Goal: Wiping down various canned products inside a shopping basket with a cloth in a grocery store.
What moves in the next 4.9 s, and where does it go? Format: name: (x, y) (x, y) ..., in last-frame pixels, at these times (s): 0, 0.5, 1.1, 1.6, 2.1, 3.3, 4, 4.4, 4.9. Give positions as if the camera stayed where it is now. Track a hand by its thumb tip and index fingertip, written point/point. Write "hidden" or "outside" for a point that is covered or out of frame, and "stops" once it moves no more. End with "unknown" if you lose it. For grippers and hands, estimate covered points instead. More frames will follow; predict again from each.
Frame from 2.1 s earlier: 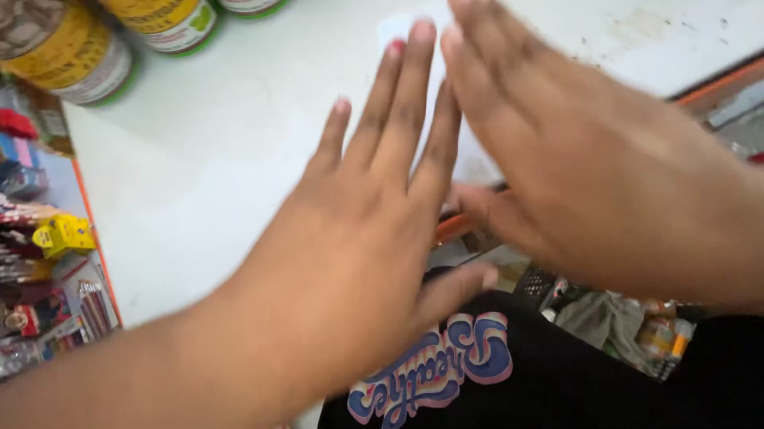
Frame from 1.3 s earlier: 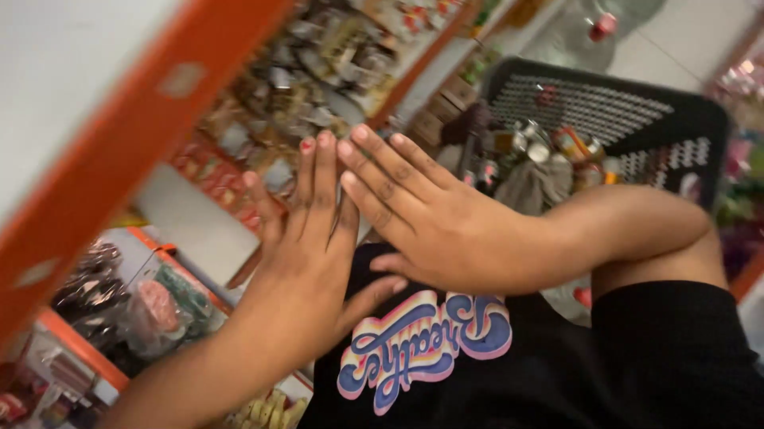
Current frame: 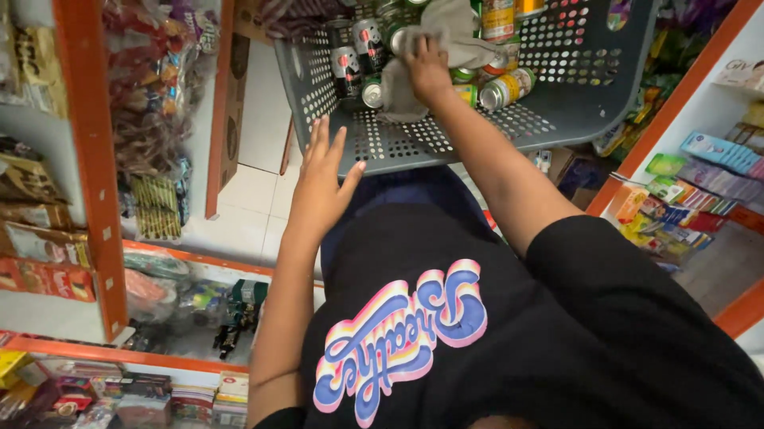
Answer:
grey cloth: (444, 50) (428, 88) (447, 42) (426, 100) (432, 93) (352, 108) (381, 134) (273, 161) (361, 109)
yellow can with green rim: hidden hidden hidden (416, 49) (365, 93) (338, 117) (307, 136) (341, 150) (326, 126)
left hand: (361, 165)/(343, 130) (361, 159)/(347, 125) (348, 154)/(339, 126) (390, 121)/(367, 55) (353, 89)/(381, 74) (372, 155)/(330, 81) (377, 183)/(283, 85) (375, 161)/(304, 94) (384, 154)/(306, 62)
right hand: (417, 68)/(406, 49) (429, 43)/(455, 46) (416, 1)/outside (438, 82)/(439, 20) (434, 107)/(455, 33) (314, 138)/(331, 114) (380, 181)/(373, 127) (383, 96)/(346, 73) (330, 222)/(352, 129)

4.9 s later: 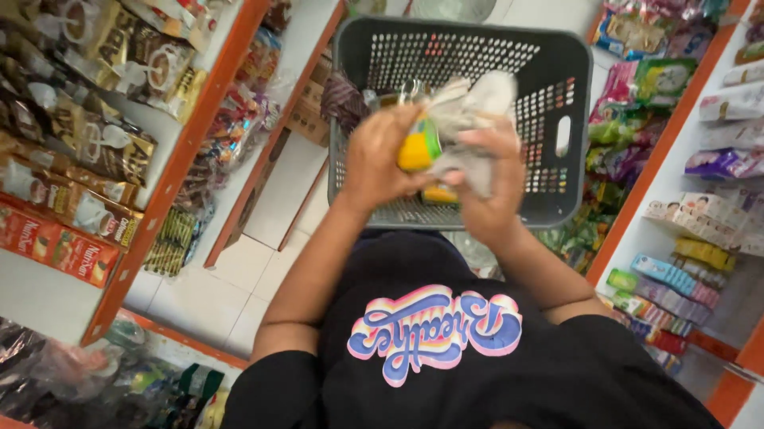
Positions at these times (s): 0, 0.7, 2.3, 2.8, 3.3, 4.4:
grey cloth: (469, 122) hidden (374, 145) stops
yellow can with green rim: (418, 147) (336, 167) hidden hidden hidden hidden
left hand: (448, 175)/(423, 103) (366, 204)/(314, 142) unknown
right hand: (438, 182)/(458, 134) (353, 220)/(349, 156) unknown

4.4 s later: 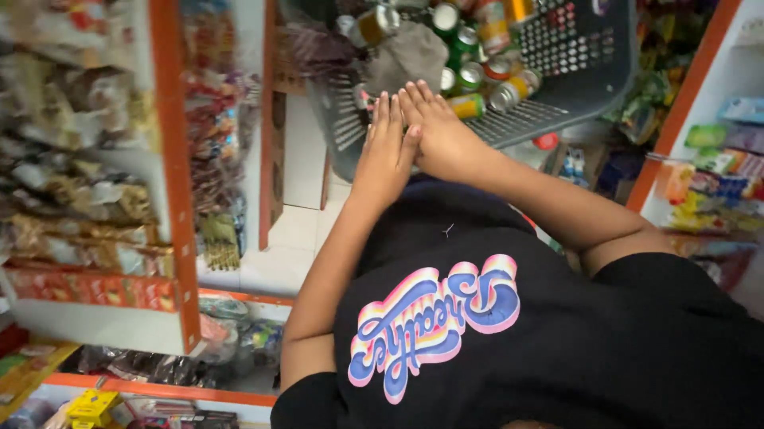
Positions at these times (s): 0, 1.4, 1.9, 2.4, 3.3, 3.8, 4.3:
grey cloth: (406, 60) hidden outside (445, 70) outside outside outside
can with orange rim: hidden hidden hidden outside (434, 11) outside outside
left hand: (416, 133)/(396, 99) (432, 113)/(413, 94) (433, 107)/(416, 89) (438, 6)/outside (447, 31)/outside (427, 20)/outside (446, 46)/outside

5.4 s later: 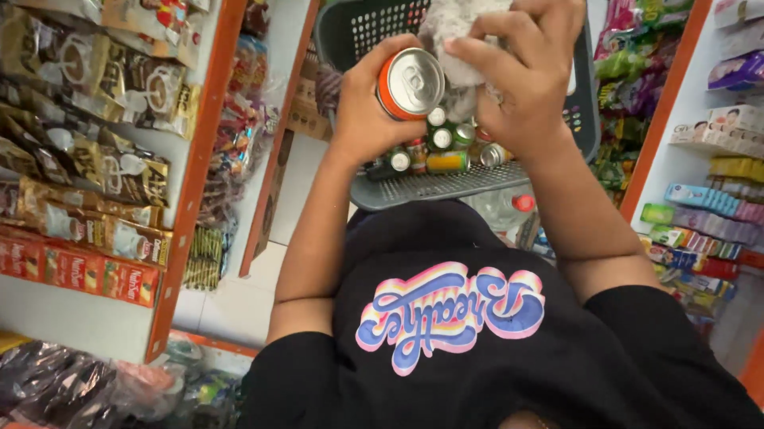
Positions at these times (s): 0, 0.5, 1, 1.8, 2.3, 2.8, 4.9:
grey cloth: (457, 38) (440, 113) (439, 98) (386, 113) (444, 147) stops
can with orange rim: (409, 86) (410, 88) (410, 110) (453, 132) (411, 91) (293, 162) hidden
left hand: (421, 126)/(414, 46) (428, 111)/(404, 53) (429, 137)/(418, 66) (480, 161)/(460, 89) (454, 122)/(411, 55) (338, 208)/(191, 163) outside
right hand: (461, 78)/(443, 60) (438, 90)/(429, 65) (442, 102)/(421, 77) (461, 85)/(459, 63) (451, 124)/(452, 77) (338, 196)/(307, 145) outside

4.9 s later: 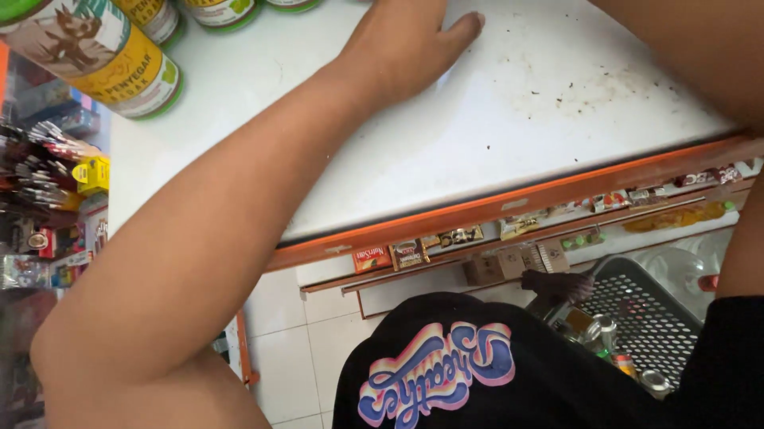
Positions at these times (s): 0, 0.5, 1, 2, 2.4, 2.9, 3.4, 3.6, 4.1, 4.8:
grey cloth: (635, 427) (635, 427) (635, 427) (635, 427) (626, 413) (612, 418) outside outside outside outside
left hand: (469, 21)/(455, 1) (464, 38)/(456, 15) (462, 124)/(447, 106) outside outside outside outside outside outside outside

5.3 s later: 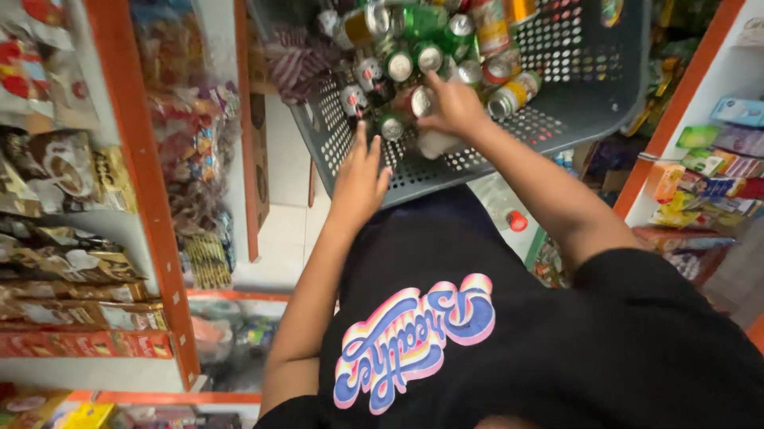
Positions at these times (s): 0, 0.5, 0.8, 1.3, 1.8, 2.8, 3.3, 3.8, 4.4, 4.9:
grey cloth: (439, 139) (489, 158) (363, 161) (407, 145) (360, 169) (351, 186) (425, 181) (402, 222) (460, 153) (395, 232)
red can: (413, 102) (375, 252) (355, 306) (310, 425) outside outside hidden hidden hidden hidden
left hand: (388, 174)/(377, 138) (416, 163)/(394, 101) (414, 175)/(395, 128) (406, 171)/(385, 129) (421, 196)/(392, 128) (410, 213)/(380, 135) (417, 213)/(346, 160) (410, 215)/(389, 154) (417, 247)/(393, 171) (444, 210)/(387, 185)
right hand: (422, 125)/(429, 84) (498, 146)/(497, 88) (358, 190)/(373, 137) (378, 76)/(409, 108) (380, 240)/(372, 201) (353, 251)/(349, 181) (422, 244)/(426, 212) (407, 288)/(405, 257) (536, 194)/(501, 172) (436, 111)/(399, 106)

